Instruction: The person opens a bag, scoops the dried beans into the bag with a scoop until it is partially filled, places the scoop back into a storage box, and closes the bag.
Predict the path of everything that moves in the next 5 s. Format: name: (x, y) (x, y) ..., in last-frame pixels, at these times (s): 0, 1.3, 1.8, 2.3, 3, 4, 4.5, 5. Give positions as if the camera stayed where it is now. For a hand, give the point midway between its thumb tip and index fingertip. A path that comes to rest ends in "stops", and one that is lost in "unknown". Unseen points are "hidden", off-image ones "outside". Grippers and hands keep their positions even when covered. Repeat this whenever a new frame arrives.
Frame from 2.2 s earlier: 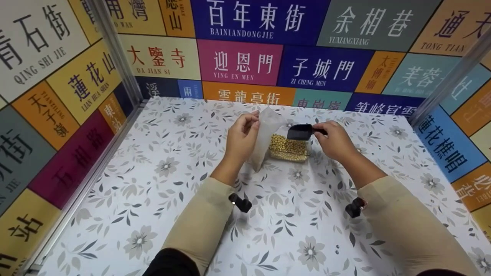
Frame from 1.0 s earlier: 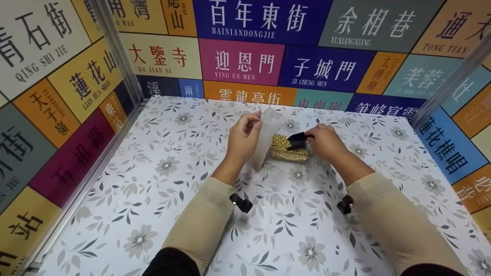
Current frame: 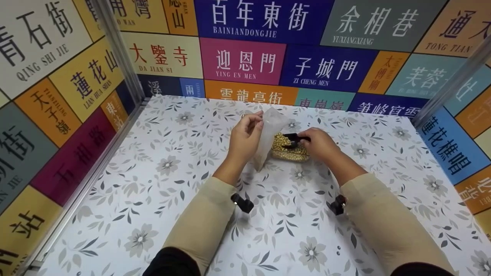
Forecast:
black plastic scoop: (292, 140) (294, 138) (301, 133) (304, 119) (295, 110) (308, 116) (306, 140) (304, 147)
right hand: (304, 135) (311, 133) (318, 131) (324, 118) (313, 105) (326, 112) (322, 134) (318, 140)

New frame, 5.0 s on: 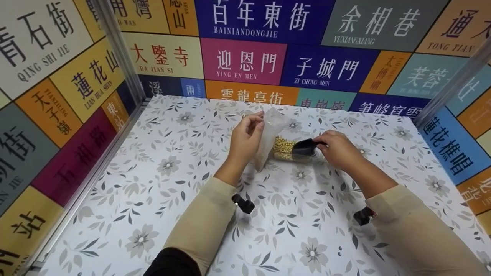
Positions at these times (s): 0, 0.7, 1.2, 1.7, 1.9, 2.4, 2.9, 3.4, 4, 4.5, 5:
black plastic scoop: (305, 147) (303, 147) (301, 147) (297, 146) (296, 145) (292, 145) (289, 145) (289, 144) (300, 139) (309, 121) (297, 109)
right hand: (319, 140) (317, 139) (314, 140) (310, 141) (309, 140) (305, 141) (302, 141) (306, 139) (319, 136) (329, 119) (318, 104)

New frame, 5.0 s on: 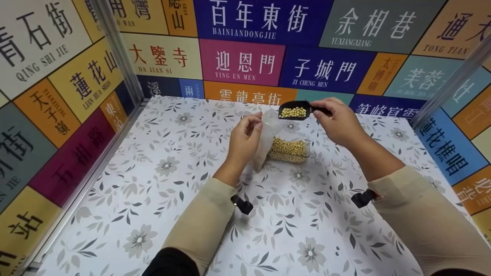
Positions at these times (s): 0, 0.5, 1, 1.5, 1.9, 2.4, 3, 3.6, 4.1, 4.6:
black plastic scoop: (295, 110) (291, 109) (300, 108) (308, 121) (301, 137) (301, 139) (300, 143) (296, 142) (291, 142) (288, 141)
right hand: (316, 105) (310, 103) (320, 102) (325, 116) (318, 131) (317, 133) (315, 136) (309, 136) (304, 137) (302, 136)

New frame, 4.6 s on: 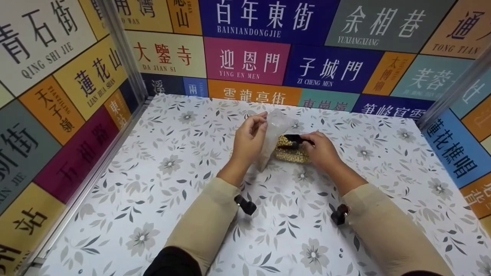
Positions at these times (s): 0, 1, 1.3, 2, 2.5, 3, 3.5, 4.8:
black plastic scoop: (292, 141) (302, 136) (306, 134) (312, 116) (301, 114) (301, 110) (309, 113) (306, 150)
right hand: (306, 136) (322, 134) (325, 132) (333, 114) (321, 109) (321, 105) (329, 108) (321, 144)

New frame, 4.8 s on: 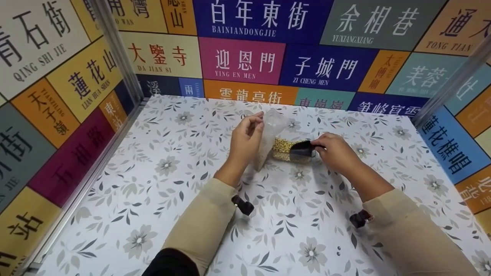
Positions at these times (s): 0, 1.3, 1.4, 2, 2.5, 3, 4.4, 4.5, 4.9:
black plastic scoop: (302, 149) (288, 147) (288, 147) (286, 144) (292, 139) (302, 130) (294, 112) (294, 112) (305, 112)
right hand: (318, 142) (302, 143) (301, 143) (303, 139) (311, 136) (321, 127) (312, 105) (312, 105) (326, 108)

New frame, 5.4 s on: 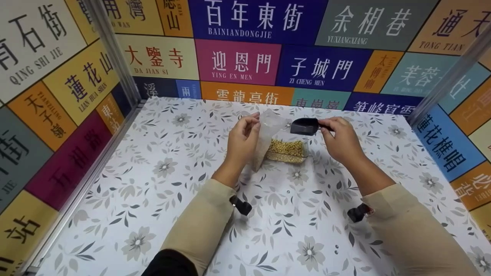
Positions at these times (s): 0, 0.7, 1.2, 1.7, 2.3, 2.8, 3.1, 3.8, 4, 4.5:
black plastic scoop: (305, 126) (296, 143) (298, 144) (293, 144) (288, 143) (287, 141) (286, 141) (285, 143) (286, 142) (295, 136)
right hand: (324, 122) (313, 136) (315, 136) (308, 137) (302, 138) (301, 136) (301, 136) (300, 137) (301, 136) (314, 133)

